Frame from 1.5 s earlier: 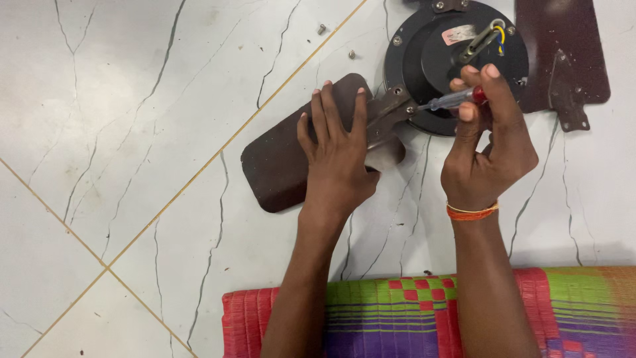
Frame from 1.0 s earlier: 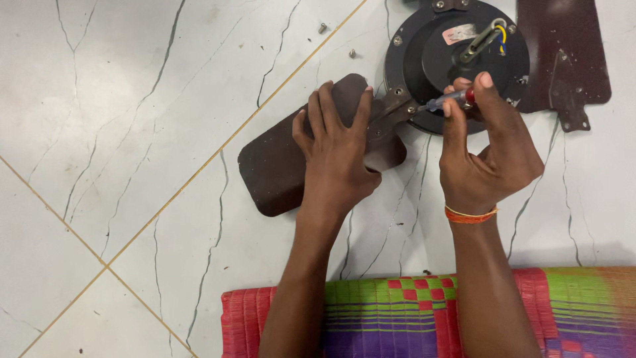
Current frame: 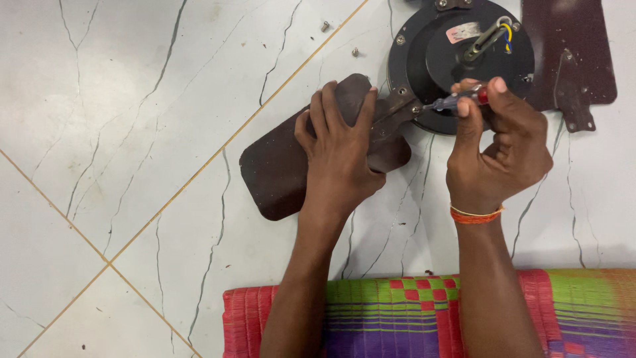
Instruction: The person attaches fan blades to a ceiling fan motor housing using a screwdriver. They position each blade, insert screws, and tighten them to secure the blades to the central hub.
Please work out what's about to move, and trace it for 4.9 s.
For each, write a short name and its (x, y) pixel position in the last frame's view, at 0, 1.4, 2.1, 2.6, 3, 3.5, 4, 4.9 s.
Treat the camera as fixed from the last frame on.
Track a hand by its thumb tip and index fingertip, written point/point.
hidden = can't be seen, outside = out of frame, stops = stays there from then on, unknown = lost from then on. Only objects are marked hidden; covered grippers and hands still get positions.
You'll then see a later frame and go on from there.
clear screwdriver with red cap: (455, 100) (465, 96) (468, 96) (473, 93) (483, 86) (476, 88) (479, 91) (470, 90)
right hand: (466, 98)/(495, 85) (476, 96)/(507, 93) (476, 102)/(512, 95) (491, 95)/(519, 84) (488, 85)/(531, 74) (493, 86)/(520, 90) (499, 78)/(534, 84) (477, 87)/(514, 86)

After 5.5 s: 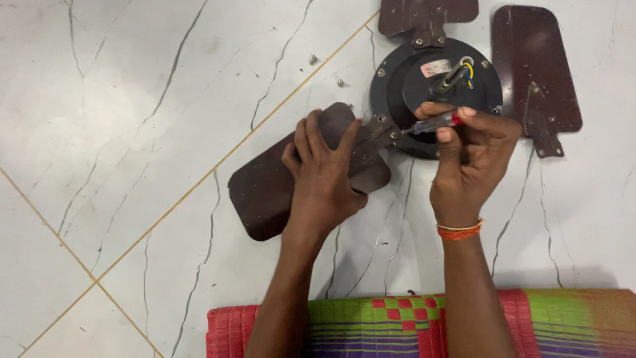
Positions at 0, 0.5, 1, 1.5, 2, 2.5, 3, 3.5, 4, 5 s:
clear screwdriver with red cap: (433, 124) (435, 132) (446, 130) (436, 128) (432, 134) (437, 138) (436, 138) (483, 139) (494, 142) (470, 170)
right hand: (441, 127)/(468, 117) (435, 129)/(468, 133) (449, 124)/(485, 128) (432, 130)/(472, 127) (424, 132)/(464, 137) (431, 133)/(469, 138) (430, 136)/(466, 139) (485, 133)/(526, 127) (479, 127)/(491, 119) (478, 132)/(483, 130)

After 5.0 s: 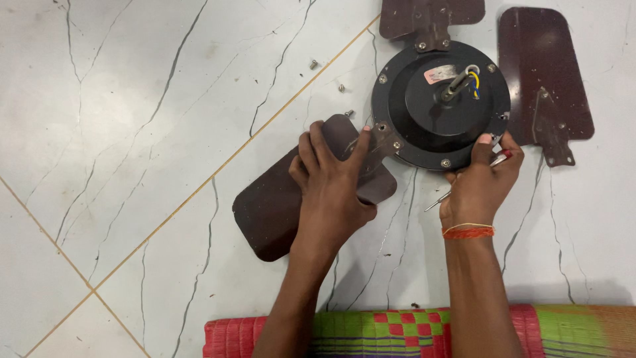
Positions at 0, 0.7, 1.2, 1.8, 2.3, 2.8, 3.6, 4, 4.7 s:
clear screwdriver with red cap: (477, 175) (480, 171) (473, 180) (477, 177) (477, 177) (479, 176) (477, 175) (480, 171) (520, 140)
black ceiling fan motor housing: (441, 105) (439, 103) (439, 103) (440, 102) (439, 103) (438, 103) (442, 100) (440, 96) (439, 87)
dark brown fan blade: (308, 188) (309, 188) (305, 189) (307, 187) (305, 187) (305, 187) (308, 182) (316, 191) (387, 231)
left hand: (366, 210)/(366, 131) (366, 207)/(369, 131) (361, 208)/(365, 131) (364, 211)/(368, 133) (360, 211)/(368, 133) (361, 213)/(367, 134) (362, 207)/(369, 130) (385, 207)/(369, 130) (341, 154)/(348, 147)
right hand: (487, 136)/(492, 133) (486, 130)/(492, 126) (486, 138)/(488, 135) (488, 129)/(492, 134) (486, 132)/(492, 133) (488, 130)/(492, 131) (490, 131)/(495, 130) (493, 122)/(496, 118) (499, 117)/(515, 107)

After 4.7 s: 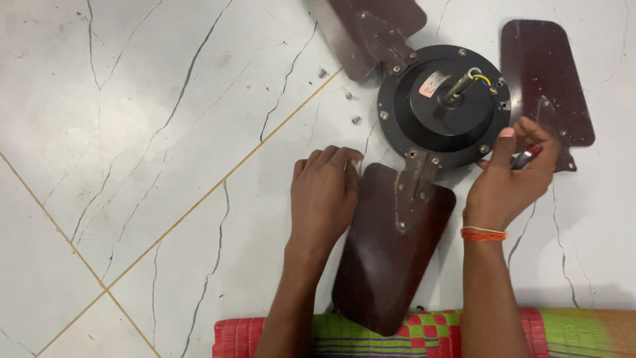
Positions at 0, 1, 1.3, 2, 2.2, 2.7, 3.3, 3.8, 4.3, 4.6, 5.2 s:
clear screwdriver with red cap: (524, 158) (485, 152) (486, 153) (488, 151) (486, 153) (489, 148) (490, 150) (485, 159) (448, 168) stops
dark brown fan blade: (394, 245) (384, 240) (384, 240) (384, 240) (380, 239) (349, 220) (313, 166) (312, 168) (307, 162) stops
small silver screw: (356, 120) (356, 120) (364, 124) (351, 134) (358, 134) (449, 157) (413, 144) (399, 137) (404, 134) (410, 138) (413, 138)
left hand: (349, 167)/(356, 161) (344, 162)/(365, 126) (348, 160)/(362, 125) (351, 135)/(347, 127) (358, 129)/(349, 124) (424, 152)/(417, 145) (390, 144)/(386, 138) (386, 146)/(386, 134) (385, 139)/(391, 130) (390, 141)/(396, 134) (397, 144)/(398, 137)
right hand: (502, 135)/(518, 127) (471, 133)/(485, 134) (468, 134)/(485, 133) (471, 135)/(486, 135) (470, 132)/(486, 132) (466, 125)/(486, 130) (464, 124)/(490, 120) (472, 126)/(479, 126) (421, 136)/(424, 128) (412, 142)/(418, 125) (409, 141)/(414, 128)

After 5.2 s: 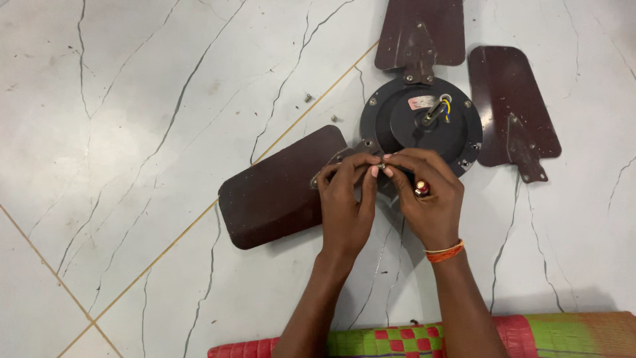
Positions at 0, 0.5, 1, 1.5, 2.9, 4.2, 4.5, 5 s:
clear screwdriver with red cap: (421, 189) (421, 190) (439, 180) (444, 176) (427, 177) (414, 180) stops
dark brown fan blade: (291, 188) (291, 188) (290, 187) (302, 207) (336, 225) (345, 235) stops
small silver screw: (382, 166) (382, 165) (404, 149) (413, 145) (401, 149) (388, 160) stops
left hand: (376, 169)/(376, 162) (377, 169)/(375, 163) (365, 171)/(354, 144) (364, 173)/(354, 149) (377, 179)/(373, 155) (386, 190)/(370, 147) (386, 192)/(376, 152) (387, 193)/(377, 153)
right hand: (387, 165)/(390, 154) (386, 171)/(388, 158) (407, 156)/(411, 144) (415, 151)/(419, 143) (403, 153)/(406, 143) (390, 164)/(392, 156) stops

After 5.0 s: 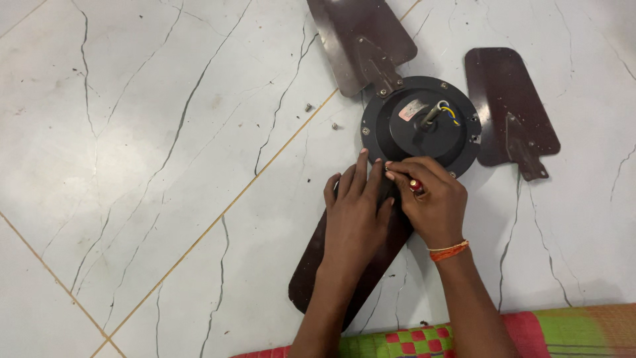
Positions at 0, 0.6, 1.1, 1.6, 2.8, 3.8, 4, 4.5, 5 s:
clear screwdriver with red cap: (416, 187) (415, 185) (410, 187) (417, 184) (434, 163) (417, 158) (415, 157) (416, 161) (406, 158)
right hand: (388, 171)/(391, 164) (390, 173)/(389, 165) (388, 173)/(390, 165) (389, 174)/(397, 160) (434, 159)/(444, 145) (422, 152)/(426, 119) (421, 156)/(427, 120) (406, 159)/(423, 133) (404, 158)/(414, 137)

